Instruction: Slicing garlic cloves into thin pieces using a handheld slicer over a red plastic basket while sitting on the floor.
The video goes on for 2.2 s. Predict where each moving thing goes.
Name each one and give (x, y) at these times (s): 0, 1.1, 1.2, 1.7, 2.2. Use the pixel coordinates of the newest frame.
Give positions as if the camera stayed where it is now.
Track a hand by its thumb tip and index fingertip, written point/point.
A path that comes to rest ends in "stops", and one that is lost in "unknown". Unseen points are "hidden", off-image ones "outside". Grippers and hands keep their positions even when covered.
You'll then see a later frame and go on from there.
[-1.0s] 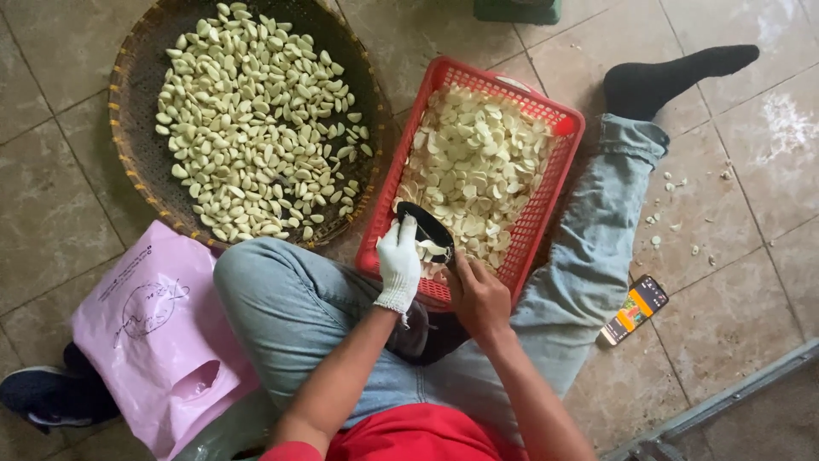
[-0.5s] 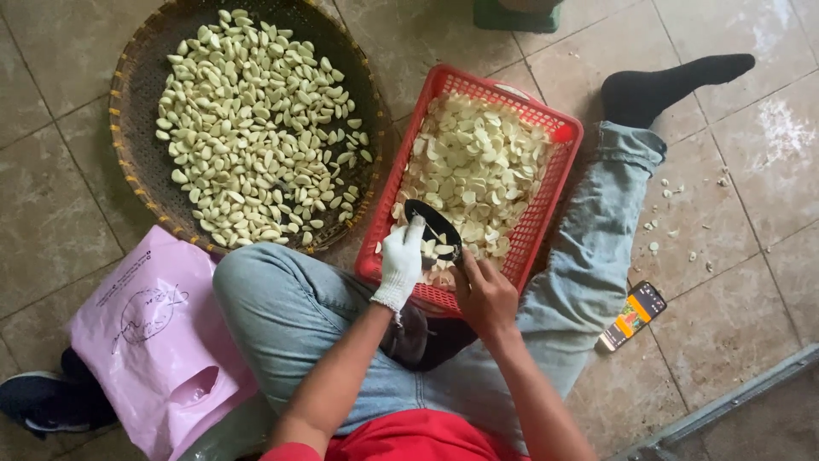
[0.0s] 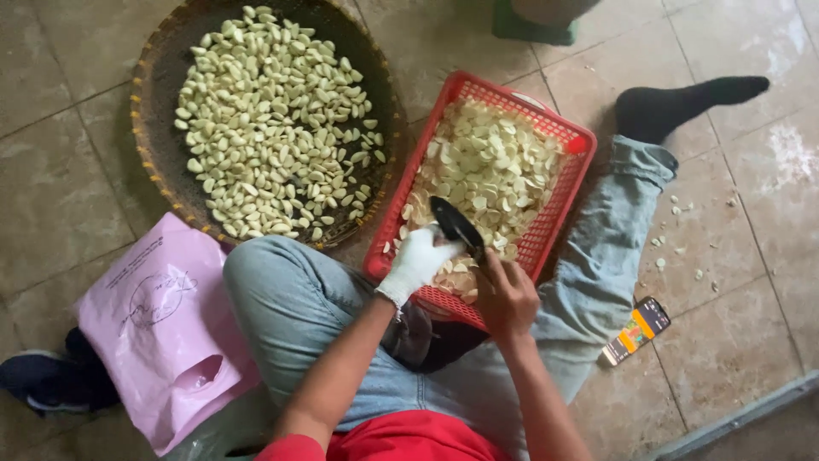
black handheld slicer: (458, 228) (493, 227) (492, 220) (473, 229) (444, 245)
peeled garlic clove: hidden (349, 147) (358, 166) (440, 290) (428, 281)
left hand: (462, 246)/(451, 241) (355, 150)/(357, 148) (370, 172)/(376, 162) (446, 303)/(449, 278) (424, 271)/(438, 268)
right hand: (474, 267)/(486, 250) (492, 265)/(509, 249) (484, 264)/(500, 248) (451, 288)/(462, 266) (448, 288)/(462, 271)

